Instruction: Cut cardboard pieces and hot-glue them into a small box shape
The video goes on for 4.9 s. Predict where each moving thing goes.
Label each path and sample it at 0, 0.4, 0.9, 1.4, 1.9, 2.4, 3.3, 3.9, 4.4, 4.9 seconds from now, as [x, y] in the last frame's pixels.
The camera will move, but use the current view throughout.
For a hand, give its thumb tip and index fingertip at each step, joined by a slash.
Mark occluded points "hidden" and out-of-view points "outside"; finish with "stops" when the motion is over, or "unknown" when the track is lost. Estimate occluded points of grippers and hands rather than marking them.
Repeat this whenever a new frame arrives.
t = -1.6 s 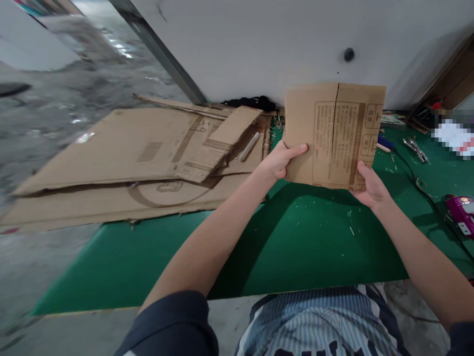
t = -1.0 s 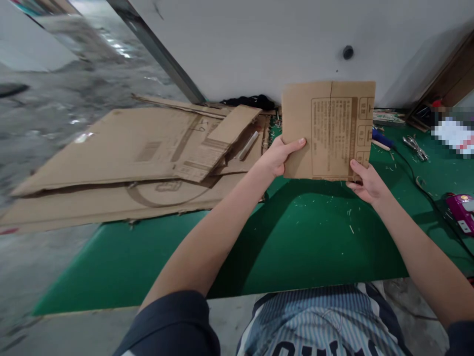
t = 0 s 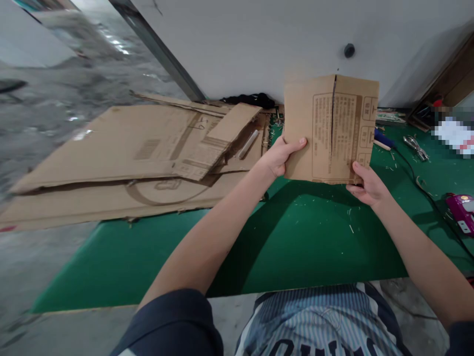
printed cardboard piece: [331, 129] [331, 131] [330, 133] [331, 134] [327, 119] [335, 123] [327, 132] [320, 149] [320, 156] [316, 162]
utility knife: hidden hidden hidden hidden [371, 150] [382, 145] [384, 54] [370, 93] [361, 96] [351, 96]
left hand: [308, 141]/[307, 137] [308, 142]/[308, 138] [308, 143]/[310, 141] [310, 144]/[313, 143] [305, 132]/[306, 130] [334, 164]/[331, 177] [313, 131]/[306, 119] [300, 118]/[302, 115] [295, 117]/[304, 126] [291, 120]/[302, 128]
right hand: [351, 163]/[348, 163] [351, 164]/[347, 163] [351, 164]/[344, 163] [351, 164]/[343, 164] [379, 147]/[358, 152] [362, 151]/[370, 151] [370, 90]/[368, 79] [348, 109]/[354, 103] [337, 107]/[343, 105] [332, 111]/[332, 112]

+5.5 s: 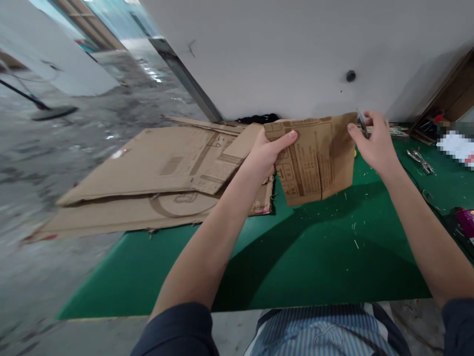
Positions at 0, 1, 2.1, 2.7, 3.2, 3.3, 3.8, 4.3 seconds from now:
printed cardboard piece: [315, 158] [310, 149] [313, 151] [315, 152] stops
utility knife: hidden [318, 127] [319, 125] [321, 120] [323, 131] [323, 134] [324, 141] [326, 137]

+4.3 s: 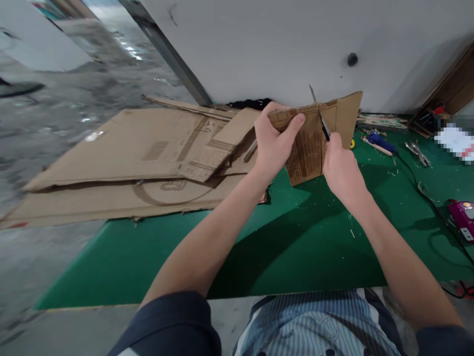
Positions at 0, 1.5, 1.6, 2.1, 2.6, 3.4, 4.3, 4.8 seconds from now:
printed cardboard piece: [314, 138] [311, 139] [311, 138] [312, 138] [312, 137] [324, 151] [325, 170] [306, 148]
utility knife: [324, 125] [323, 155] [322, 156] [324, 160] [325, 166] [360, 90] [313, 105] [328, 103]
left hand: [300, 115]/[287, 119] [295, 112]/[280, 120] [295, 111]/[279, 119] [293, 110]/[279, 120] [291, 109]/[277, 120] [304, 116]/[288, 125] unknown
right hand: [328, 148]/[324, 146] [329, 175]/[325, 172] [328, 177]/[325, 173] [327, 177]/[324, 176] [331, 185]/[329, 185] [359, 109]/[350, 101] [321, 124]/[314, 123] [331, 121]/[325, 117]

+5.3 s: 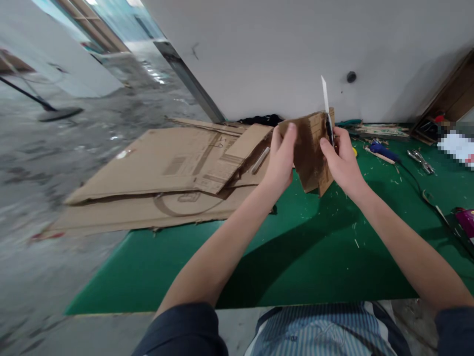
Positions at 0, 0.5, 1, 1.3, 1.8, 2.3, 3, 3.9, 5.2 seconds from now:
printed cardboard piece: [310, 150] [322, 148] [324, 147] [323, 147] [323, 147] [326, 148] [322, 145] stops
utility knife: [328, 121] [349, 101] [367, 95] [334, 121] [332, 124] [333, 113] [327, 138] [326, 147] [329, 176]
left hand: [294, 125]/[297, 123] [305, 136]/[298, 131] [314, 139]/[309, 129] [315, 141]/[312, 130] [315, 140]/[311, 129] [320, 146]/[317, 134] [313, 139]/[306, 132] [309, 141]/[302, 135] [311, 141]/[301, 137]
right hand: [321, 138]/[324, 132] [342, 131]/[349, 113] [363, 121]/[362, 101] [332, 137]/[330, 118] [330, 143]/[331, 122] [328, 146]/[333, 119] [332, 163]/[331, 138] [332, 170]/[330, 146] unknown

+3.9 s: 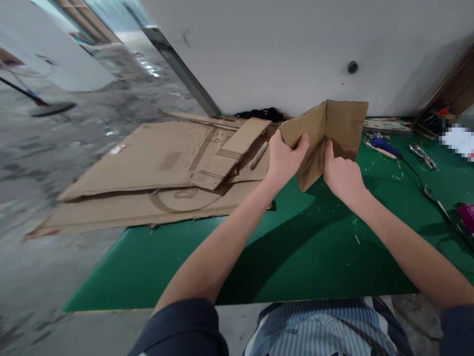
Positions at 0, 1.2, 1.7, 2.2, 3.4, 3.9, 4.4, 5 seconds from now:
utility knife: [326, 141] [329, 171] [330, 173] [330, 172] [330, 171] [336, 155] [329, 146] [326, 153]

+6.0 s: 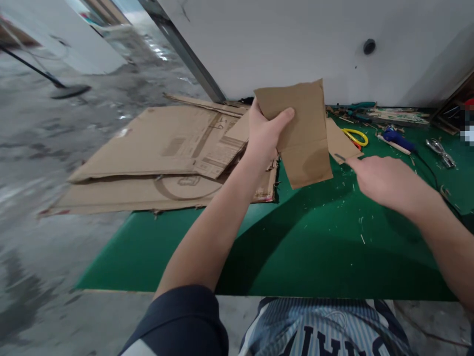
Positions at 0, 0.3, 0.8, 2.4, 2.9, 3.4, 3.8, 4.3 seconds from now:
printed cardboard piece: [302, 133] [307, 143] [276, 175] [301, 149] [309, 151] [309, 151] [314, 150] [320, 148]
utility knife: [341, 159] [372, 112] [382, 90] [371, 146] [365, 153] [339, 149] [341, 153] [342, 153]
printed cardboard offcut: [341, 141] [341, 141] [341, 141] [360, 113] [335, 105] [243, 148] stops
left hand: [293, 109]/[281, 98] [291, 105]/[291, 106] [338, 154]/[336, 164] [291, 135]/[290, 131] [302, 99]/[295, 98] unknown
right hand: [367, 178]/[351, 169] [366, 127]/[357, 126] [340, 139]/[350, 108] [378, 125]/[376, 132] [355, 141]/[351, 139] [339, 164]/[333, 161] [333, 167]/[332, 160] [331, 169]/[333, 155]

